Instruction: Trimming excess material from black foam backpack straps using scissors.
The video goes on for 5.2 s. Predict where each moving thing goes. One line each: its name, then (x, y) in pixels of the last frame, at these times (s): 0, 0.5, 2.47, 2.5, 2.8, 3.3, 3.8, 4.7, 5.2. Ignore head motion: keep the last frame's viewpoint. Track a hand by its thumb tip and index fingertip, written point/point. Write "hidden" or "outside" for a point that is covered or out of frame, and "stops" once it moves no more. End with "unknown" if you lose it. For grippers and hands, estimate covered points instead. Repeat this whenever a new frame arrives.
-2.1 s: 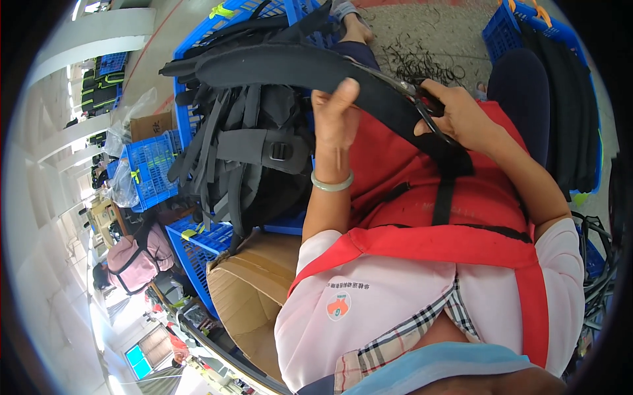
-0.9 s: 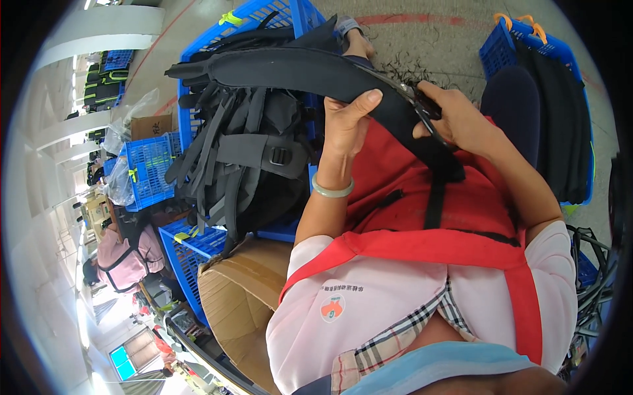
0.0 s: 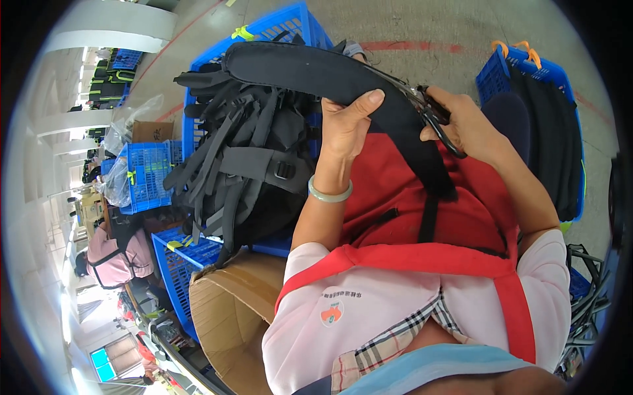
black foam backpack strap: (351, 79) (343, 59) (365, 87) (364, 87) (365, 87) (366, 90) (374, 93) (398, 55) (402, 49)
black-handled metal scissors: (417, 99) (420, 82) (422, 104) (421, 104) (422, 110) (421, 109) (425, 110) (435, 69) (437, 71)
left hand: (380, 93)/(368, 75) (366, 71)/(350, 55) (381, 98)/(373, 81) (379, 97)/(373, 79) (381, 96)/(370, 82) (387, 103)/(380, 79) (392, 104)/(381, 89) (368, 70)/(347, 51) (377, 51)/(371, 41)
right hand: (417, 139)/(429, 111) (418, 119)/(431, 88) (418, 148)/(429, 108) (419, 150)/(429, 108) (417, 151)/(430, 120) (415, 152)/(428, 110) (421, 151)/(432, 109) (428, 81)/(433, 63) (436, 76)/(442, 64)

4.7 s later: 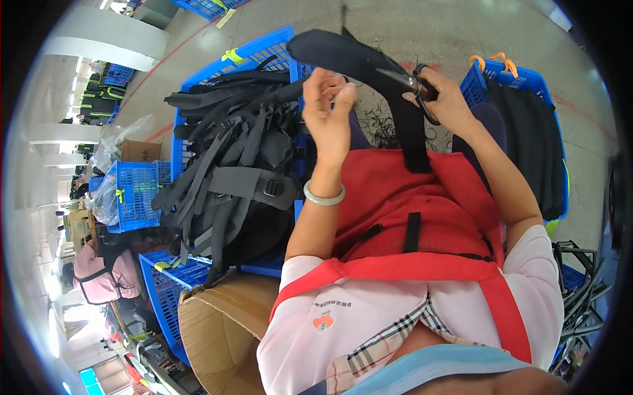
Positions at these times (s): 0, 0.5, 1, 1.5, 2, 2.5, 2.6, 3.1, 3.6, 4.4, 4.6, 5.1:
black foam backpack strap: (378, 73) (382, 67) (400, 143) (401, 145) (406, 149) (405, 150) (409, 154) (397, 143) (398, 143) (401, 149) (404, 150) (407, 154)
black-handled metal scissors: (413, 84) (416, 86) (441, 108) (433, 121) (428, 130) (432, 131) (432, 130) (445, 132) (429, 138) (435, 139) (441, 141) (447, 141)
left hand: (350, 88)/(331, 70) (359, 70)/(353, 60) (392, 136)/(394, 129) (395, 125)/(397, 120) (405, 130)/(409, 120) (408, 131)/(414, 124) (413, 137)/(418, 133) (393, 118)/(396, 114) (393, 121)/(393, 117) (399, 127)/(399, 122) (403, 127)/(403, 122) (410, 131)/(409, 124)
right hand: (407, 96)/(411, 79) (414, 91)/(420, 79) (429, 142)/(435, 134) (435, 133)/(444, 116) (444, 136)/(423, 149) (460, 121)/(425, 156) (462, 120)/(427, 158) (437, 162)/(442, 142) (422, 173)/(435, 142) (431, 165)/(442, 149) (438, 166)/(449, 150) (447, 164)/(457, 151)

